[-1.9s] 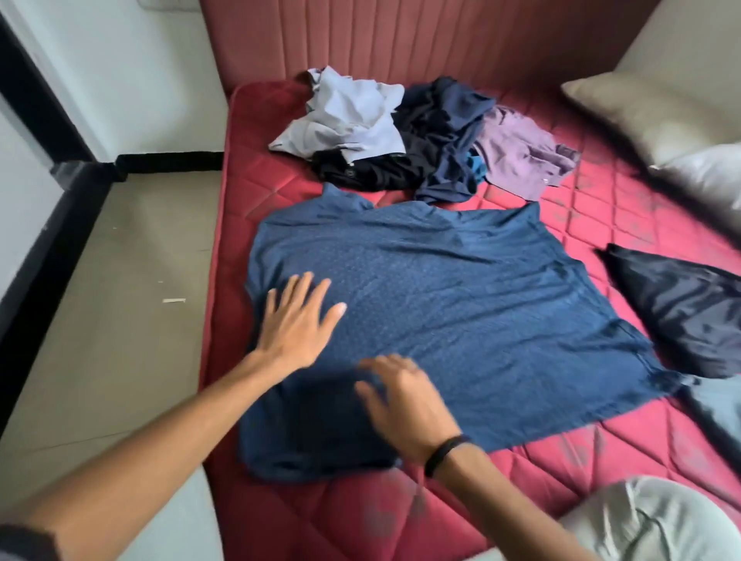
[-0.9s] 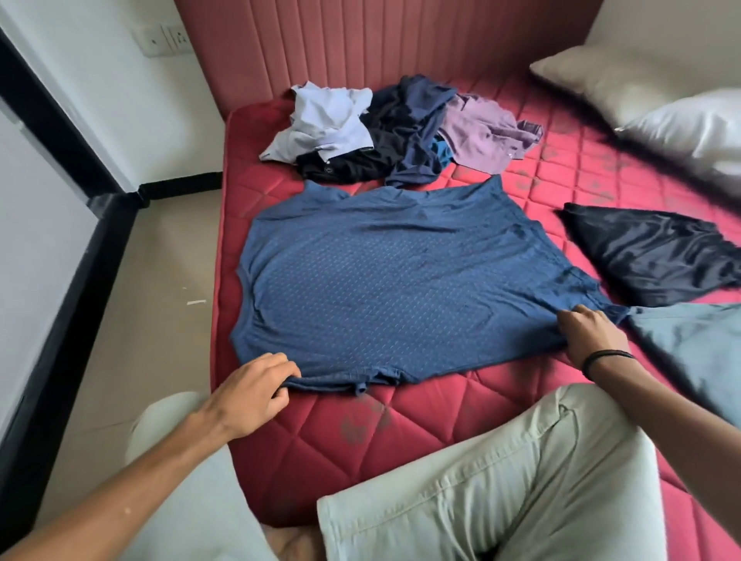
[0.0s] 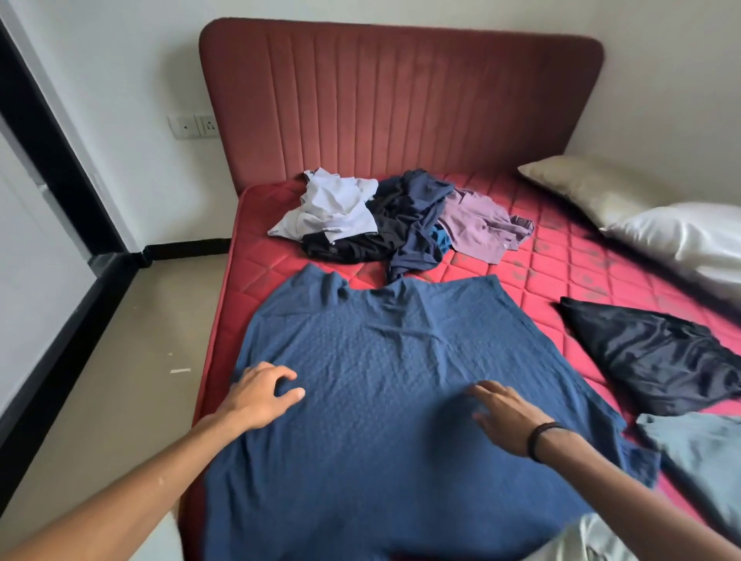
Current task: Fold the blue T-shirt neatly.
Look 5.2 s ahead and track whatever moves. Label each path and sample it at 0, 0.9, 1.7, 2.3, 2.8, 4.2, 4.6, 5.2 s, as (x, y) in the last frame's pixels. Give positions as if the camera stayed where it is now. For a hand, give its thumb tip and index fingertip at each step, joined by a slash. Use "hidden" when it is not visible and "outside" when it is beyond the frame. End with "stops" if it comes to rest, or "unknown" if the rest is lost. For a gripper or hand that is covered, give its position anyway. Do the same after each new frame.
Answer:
blue T-shirt: (405, 411) (387, 380) (382, 380) (385, 388) (395, 399) (405, 406) hidden hidden
dark blue button shirt: (411, 214) (395, 215) (404, 223) stops
left hand: (299, 389)/(289, 376) (262, 310)/(257, 313) (296, 303)/(286, 287) (308, 340)/(292, 318) (304, 374)/(271, 357) (239, 512)/(257, 499) unknown
right hand: (474, 411)/(465, 392) (379, 235)/(375, 216) (432, 288)/(433, 272) (470, 334)/(482, 312) (542, 390)/(565, 369) (652, 489)/(654, 480) unknown

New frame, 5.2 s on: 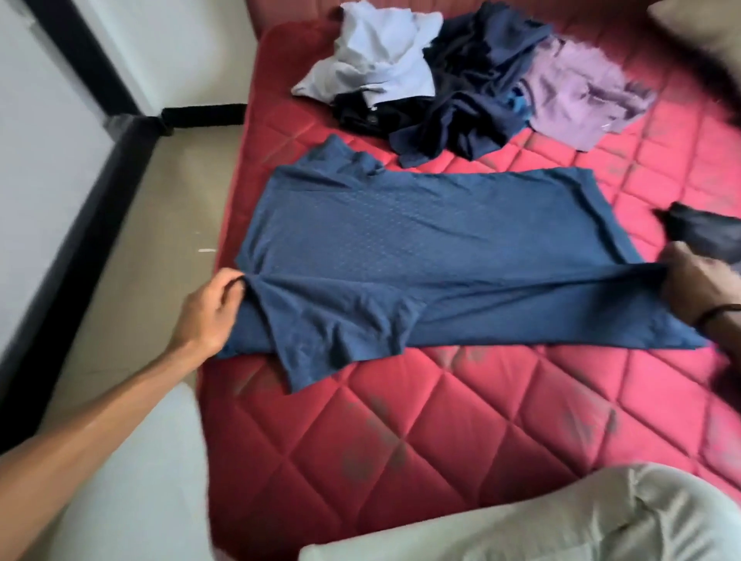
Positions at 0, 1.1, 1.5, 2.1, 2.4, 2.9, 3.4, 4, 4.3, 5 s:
blue T-shirt: hidden (419, 248) (431, 239) (428, 237) (421, 257) (452, 255) (418, 265) (424, 257) (430, 250) (433, 250)

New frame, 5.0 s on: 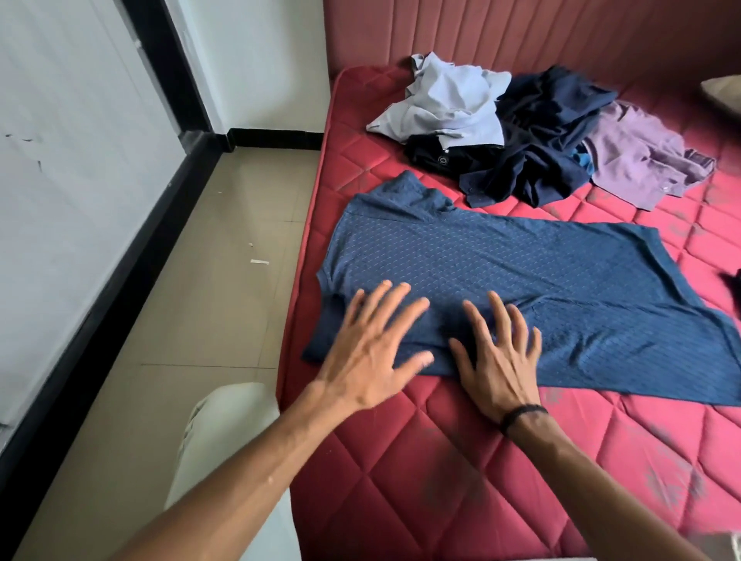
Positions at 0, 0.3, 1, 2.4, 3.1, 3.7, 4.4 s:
blue T-shirt: (509, 289) (510, 291) (523, 293) (530, 354) (513, 355) (498, 354) (528, 403)
left hand: (420, 352)/(409, 303) (414, 368)/(398, 312) (401, 369)/(395, 313) (299, 402)/(354, 362) (354, 250)/(336, 258) (333, 228)/(327, 225) (287, 366)/(287, 350)
right hand: (457, 344)/(477, 310) (461, 345)/(489, 313) (461, 358)/(486, 313) outside (692, 316)/(694, 304) (705, 291)/(695, 281) outside

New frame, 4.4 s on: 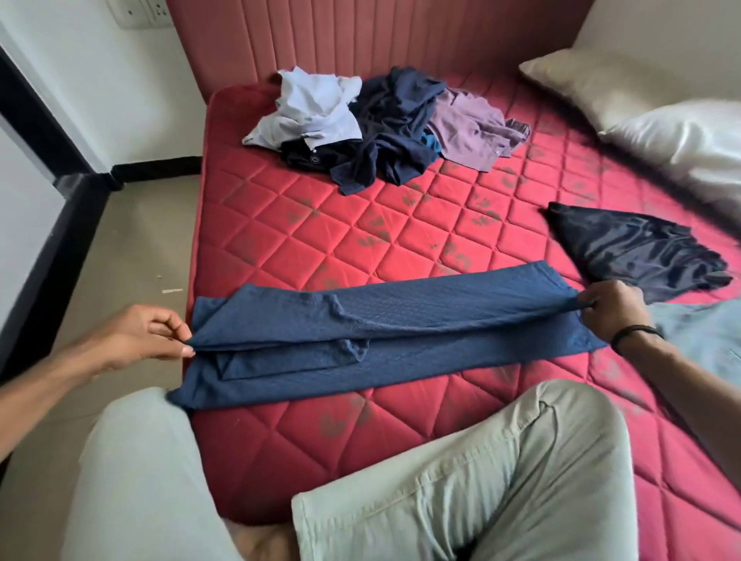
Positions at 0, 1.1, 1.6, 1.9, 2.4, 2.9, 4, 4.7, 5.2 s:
blue T-shirt: (394, 335) (391, 339) (406, 331) (413, 328) (388, 336) (379, 341) (339, 342) (324, 346) (263, 339)
left hand: (182, 360)/(179, 346) (221, 354)/(212, 363) (244, 338)/(231, 348) (242, 332)/(228, 324) (317, 352)/(291, 317) (429, 354)/(411, 317) (410, 312)/(411, 311) (379, 347)/(371, 330) (275, 308)/(286, 317)
right hand: (598, 321)/(584, 312) (362, 340)/(364, 333) (339, 330)/(350, 333) (348, 340)/(352, 331) (387, 364)/(397, 324) (549, 316)/(595, 320) (443, 303)/(445, 291) (454, 327)/(472, 320) (273, 347)/(272, 335)

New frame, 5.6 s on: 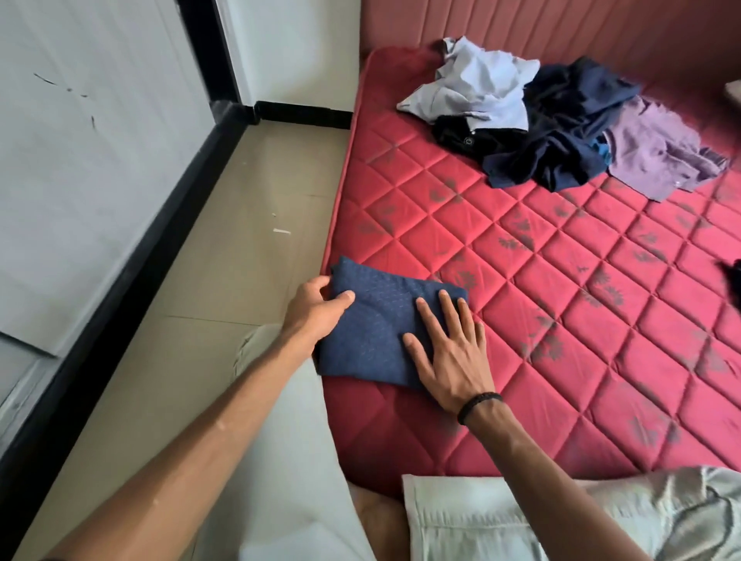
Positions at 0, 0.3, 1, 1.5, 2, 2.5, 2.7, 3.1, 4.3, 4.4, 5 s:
blue T-shirt: (388, 324) (397, 321) (420, 338) (459, 372) (460, 376) (461, 377) (461, 377) (460, 379) (537, 377) (573, 372) outside
left hand: (356, 288)/(339, 277) (405, 329)/(386, 290) (383, 278)/(406, 313) (430, 321)/(405, 312) (422, 308)/(418, 310) (430, 302)/(433, 309) (427, 304)/(425, 308) (421, 308)/(401, 324) (537, 335)/(530, 349) (593, 332)/(588, 350) outside
right hand: (411, 337)/(425, 302) (415, 335)/(434, 302) (449, 357)/(456, 338) (480, 432)/(487, 398) (520, 357)/(524, 362) (517, 332)/(518, 350) (521, 336)/(525, 344) (515, 341)/(528, 353) (606, 372)/(569, 364) (667, 374)/(627, 359) outside

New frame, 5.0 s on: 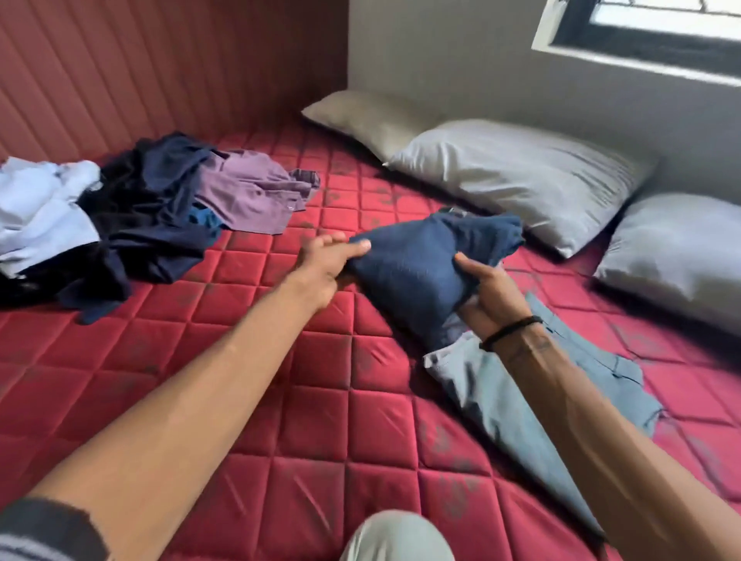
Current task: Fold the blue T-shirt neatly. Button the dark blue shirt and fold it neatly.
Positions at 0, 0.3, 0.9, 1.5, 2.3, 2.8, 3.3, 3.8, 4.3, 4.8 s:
dark blue button shirt: (145, 214) (145, 214) (145, 214) (145, 214) (145, 214) (105, 230) (90, 300) (139, 443) outside outside
left hand: (366, 246)/(350, 237) (407, 317)/(392, 290) (400, 339)/(384, 310) (249, 415)/(253, 377) (64, 361)/(48, 334) (90, 376)/(81, 375) outside outside outside outside
right hand: (445, 262)/(446, 250) (437, 291)/(442, 284) (439, 297)/(475, 293) (247, 406)/(266, 373) (44, 346)/(96, 306) (56, 474)/(108, 465) (186, 533)/outside outside outside outside

